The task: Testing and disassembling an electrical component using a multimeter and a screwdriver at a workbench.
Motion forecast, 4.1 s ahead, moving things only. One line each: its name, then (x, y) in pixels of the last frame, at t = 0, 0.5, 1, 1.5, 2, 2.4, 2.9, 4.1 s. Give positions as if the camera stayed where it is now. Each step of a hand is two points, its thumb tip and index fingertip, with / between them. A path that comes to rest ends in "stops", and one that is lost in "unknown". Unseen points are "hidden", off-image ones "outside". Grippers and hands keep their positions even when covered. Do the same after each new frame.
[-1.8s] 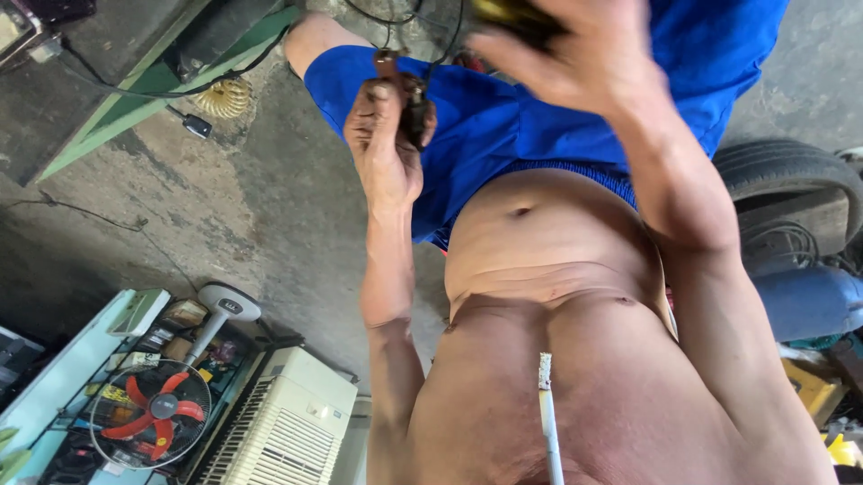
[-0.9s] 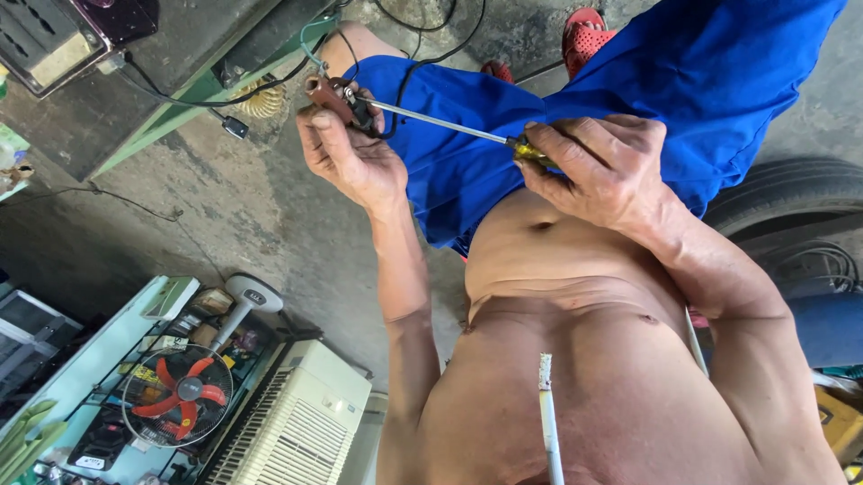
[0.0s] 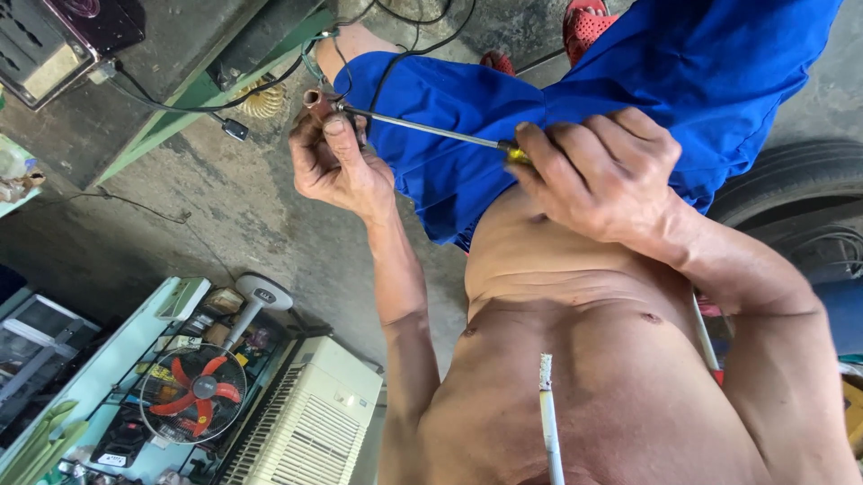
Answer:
yellow-and-black-handled screwdriver: (479, 141) (467, 140) (412, 74) (371, 6) outside outside outside outside
brown and black electrical component with wires: (332, 115) (315, 110) (203, 22) outside outside outside stops
left hand: (336, 123)/(329, 111) (321, 110)/(316, 100) (197, 12)/(210, 6) outside outside outside outside outside
right hand: (509, 150)/(526, 134) (506, 169)/(520, 141) (463, 119)/(483, 76) (471, 60)/(403, 39) (459, 49)/(403, 18) (462, 4)/outside (488, 6)/outside (447, 13)/outside

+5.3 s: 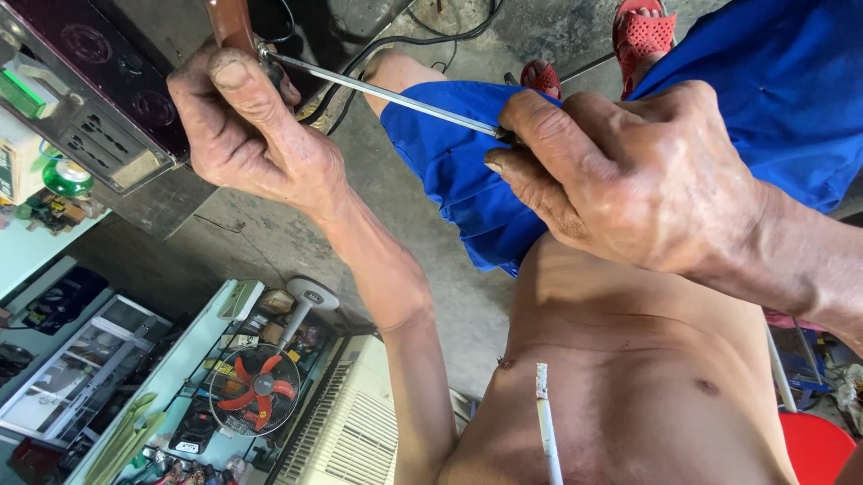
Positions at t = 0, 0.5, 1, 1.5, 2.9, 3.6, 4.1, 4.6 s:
brown and black electrical component with wires: (254, 48) (233, 75) (283, 175) (345, 185) (439, 182) (440, 179) (451, 187) (455, 194)
left hand: (230, 75)/(259, 77) (211, 106)/(257, 90) (307, 183)/(249, 156) (352, 199)/(334, 169) (434, 196)/(443, 170) (432, 193)/(445, 178) (440, 189)/(452, 167) (446, 196)/(453, 179)

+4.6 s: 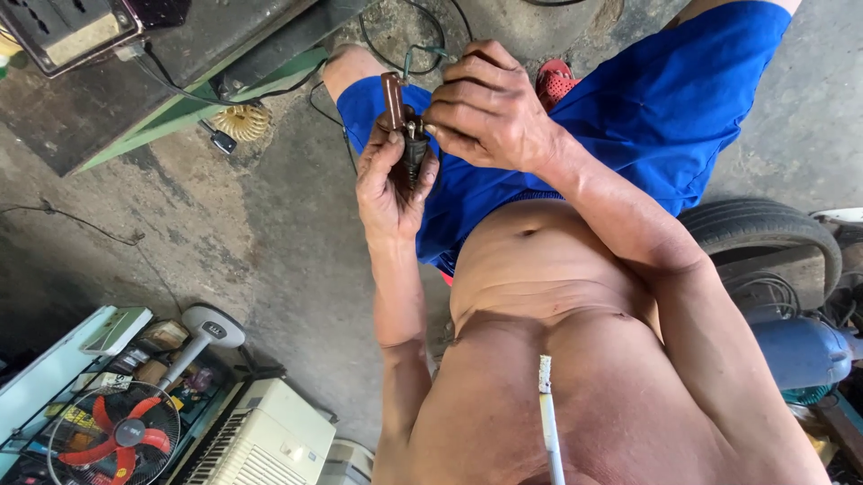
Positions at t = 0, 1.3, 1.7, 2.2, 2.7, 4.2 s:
brown and black electrical component with wires: (407, 124) (431, 137) (434, 141) (421, 139) (399, 130) (405, 132)
left hand: (397, 135)/(404, 123) (426, 121)/(436, 95) (419, 119)/(424, 105) (401, 114)/(409, 94) (372, 110)/(382, 91) (376, 108)/(382, 93)
right hand: (426, 126)/(428, 114) (434, 111)/(453, 99) (434, 120)/(432, 113) (417, 111)/(418, 101) (385, 99)/(382, 112) (394, 96)/(398, 89)

